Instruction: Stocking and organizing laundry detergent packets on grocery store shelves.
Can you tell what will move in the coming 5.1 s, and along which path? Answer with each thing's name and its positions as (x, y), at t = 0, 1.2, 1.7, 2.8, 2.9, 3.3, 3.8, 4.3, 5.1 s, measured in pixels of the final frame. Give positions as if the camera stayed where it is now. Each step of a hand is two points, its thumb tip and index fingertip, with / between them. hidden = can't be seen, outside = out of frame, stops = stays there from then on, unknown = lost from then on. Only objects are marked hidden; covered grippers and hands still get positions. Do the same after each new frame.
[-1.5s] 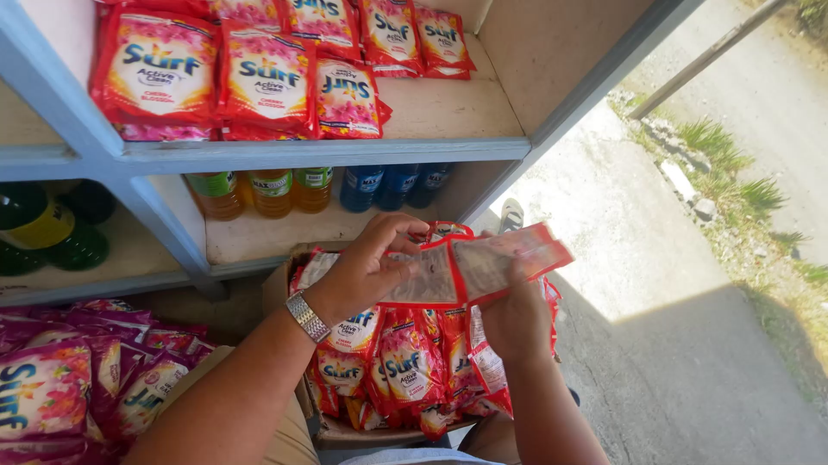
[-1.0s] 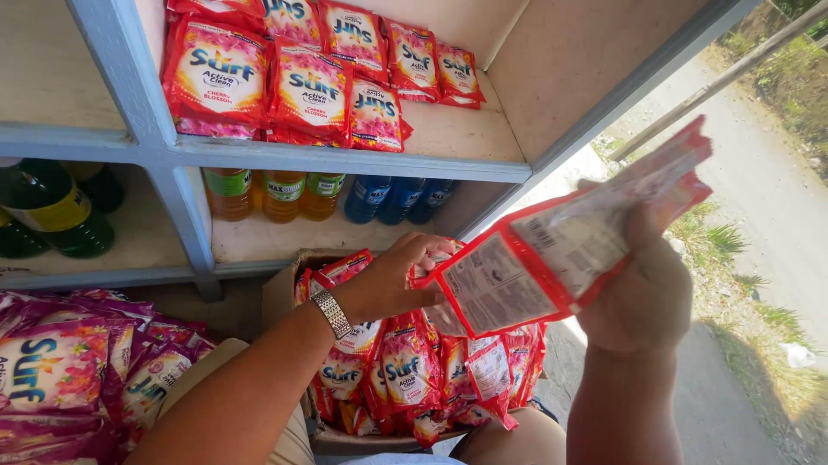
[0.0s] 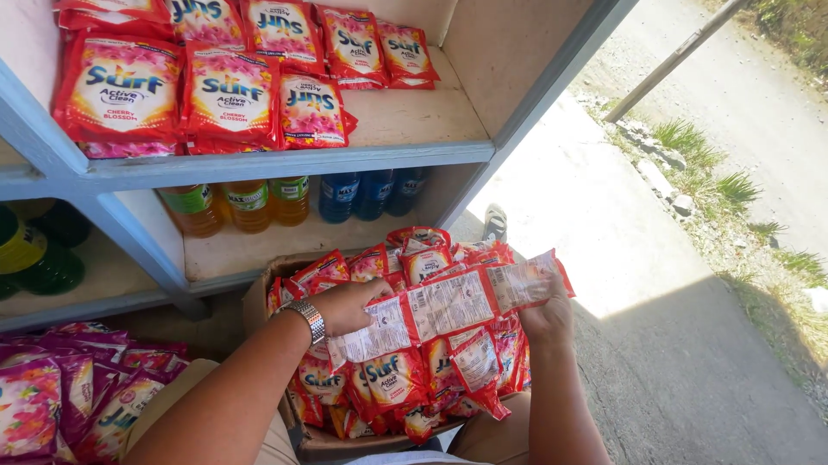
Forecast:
red Surf detergent sachet strip: (450, 305) (419, 318) (411, 320) (414, 314) (414, 312) (432, 300) (443, 301) (443, 297) (465, 260)
left hand: (371, 321)/(388, 296) (372, 325)/(387, 301) (369, 325)/(386, 304) (369, 312)/(387, 289) (370, 312)/(387, 292) (381, 277)/(394, 274) (412, 321)/(426, 297) (395, 308)/(406, 287) (396, 276)/(400, 256)
right hand: (557, 275)/(541, 267) (402, 344)/(409, 299) (434, 311)/(433, 290) (335, 389)/(320, 365) (338, 383)/(330, 366) (474, 292)/(474, 290) (463, 292)/(465, 268) (455, 293)/(467, 247) (495, 261)/(488, 249)

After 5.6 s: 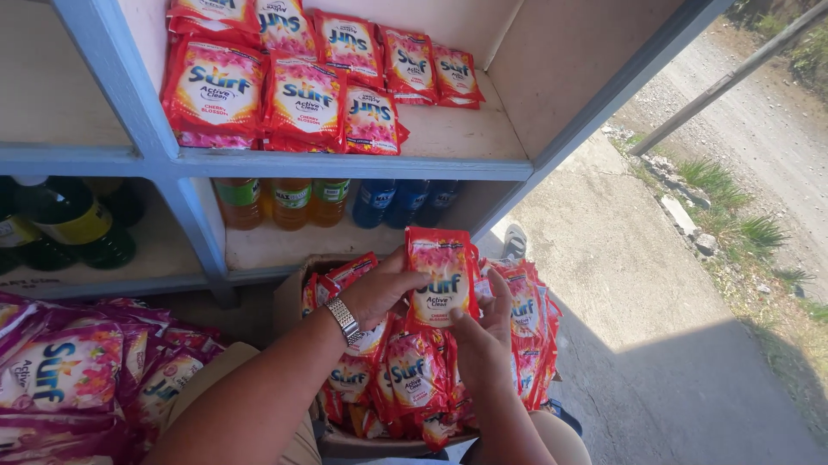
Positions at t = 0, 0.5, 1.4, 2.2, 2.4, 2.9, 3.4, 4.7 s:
red Surf detergent sachet strip: (439, 278) (455, 293) (451, 308) (488, 165) (465, 121) (437, 125) (437, 126) (428, 115)
left hand: (429, 274)/(436, 250) (441, 304)/(431, 267) (442, 327)/(449, 292) (475, 212)/(491, 169) (458, 165)/(473, 123) (433, 151)/(442, 123) (425, 162)/(439, 130) (423, 171)/(439, 132)
right hand: (458, 313)/(487, 271) (476, 306)/(479, 287) (466, 317)/(461, 303) (499, 216)/(500, 176) (480, 170)/(481, 133) (460, 153)/(451, 125) (471, 128)/(465, 132) (437, 121)/(424, 103)

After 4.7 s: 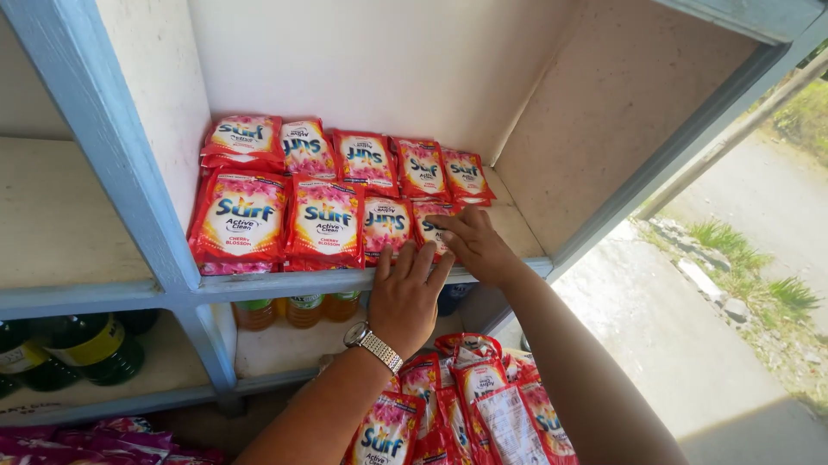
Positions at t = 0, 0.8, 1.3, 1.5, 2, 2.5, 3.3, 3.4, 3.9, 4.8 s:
red Surf detergent sachet strip: (512, 426) (512, 426) (512, 426) (512, 426) (525, 451) (523, 437) (473, 406) (477, 403) (476, 420) (491, 418)
left hand: (435, 286)/(449, 250) (438, 401)/(449, 389) (432, 402)/(446, 391) (437, 402)/(448, 393) (446, 399)/(457, 390) (492, 417)/(501, 385) (449, 362)/(453, 344) (447, 365)/(450, 349) (464, 360)/(467, 351) (449, 352)/(451, 342)

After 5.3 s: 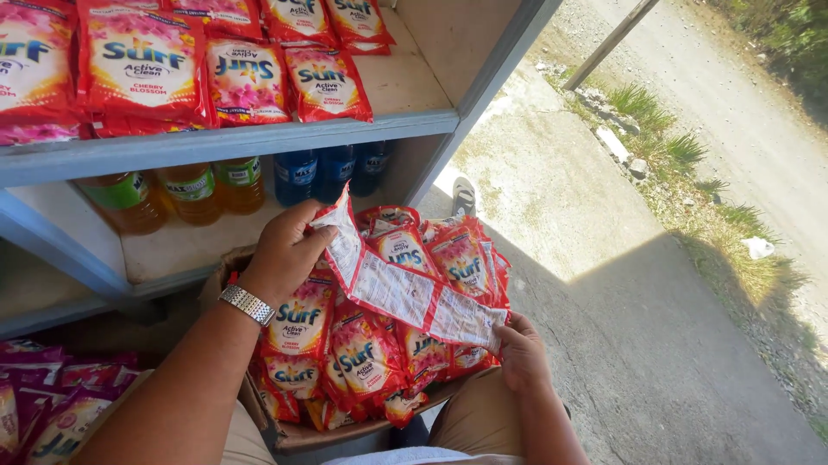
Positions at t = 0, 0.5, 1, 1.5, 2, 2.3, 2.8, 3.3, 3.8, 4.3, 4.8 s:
red Surf detergent sachet strip: (401, 293) (411, 294) (389, 288) (383, 290) (392, 295) (411, 305) (412, 302) (405, 305) (396, 302) (389, 294) (368, 281)
left hand: (334, 230)/(335, 219) (360, 244)/(358, 231) (367, 254)/(373, 232) (364, 252)/(367, 235) (366, 257)/(368, 242) (399, 286)/(410, 268) (392, 287)/(398, 278) (387, 305)/(397, 298) (382, 307)/(381, 272) (383, 318)/(380, 276) (358, 289)/(358, 250)
right hand: (500, 326)/(501, 311) (521, 309)/(537, 285) (415, 276)/(430, 242) (393, 291)/(391, 266) (415, 292)/(412, 275) (450, 259)/(436, 239) (444, 301)/(446, 278) (403, 274)/(404, 253) (382, 311)/(394, 265) (389, 316)/(396, 283) (369, 296)/(353, 260)

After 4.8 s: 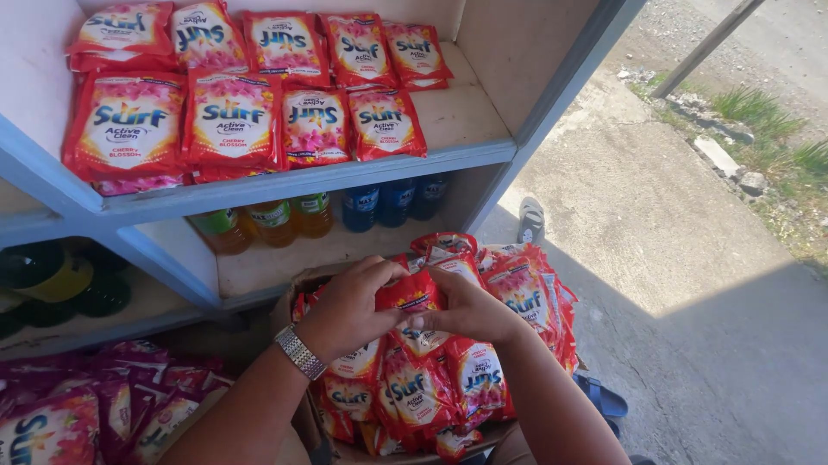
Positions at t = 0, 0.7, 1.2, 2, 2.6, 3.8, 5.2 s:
red Surf detergent sachet strip: (414, 310) (419, 335) (426, 315) (416, 304) (442, 298) (442, 321) (470, 96)
left hand: (403, 318)/(405, 278) (402, 313)/(398, 273) (403, 299)/(405, 265) (400, 288)/(399, 266) (420, 315)/(419, 275) (422, 332)/(435, 301) (453, 127)/(460, 95)
right hand: (413, 327)/(401, 287) (400, 307)/(390, 302) (422, 294)/(415, 283) (409, 324)/(407, 291) (447, 301)/(452, 275) (459, 314)/(453, 290) (486, 129)/(482, 83)

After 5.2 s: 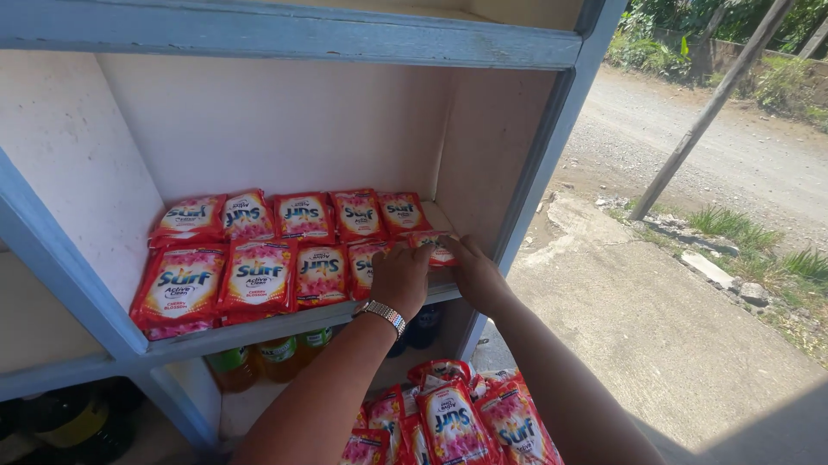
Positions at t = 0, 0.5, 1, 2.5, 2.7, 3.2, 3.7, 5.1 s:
red Surf detergent sachet strip: (433, 248) (423, 252) (414, 254) (420, 263) stops
red Surf detergent sachet strip: hidden hidden hidden outside outside outside outside (429, 462)
left hand: (425, 270)/(428, 247) (426, 289)/(421, 264) (423, 317)/(419, 282) (348, 462)/(363, 429) (348, 455)/(363, 429) (365, 448)/(370, 437) (378, 452)/(383, 443) (394, 462)/(396, 451)
right hand: (451, 270)/(442, 237) (450, 279)/(442, 258) (422, 251)/(421, 239) (435, 436)/(431, 422) (428, 445)/(424, 430) outside/(405, 433) outside (489, 396)/(495, 378)

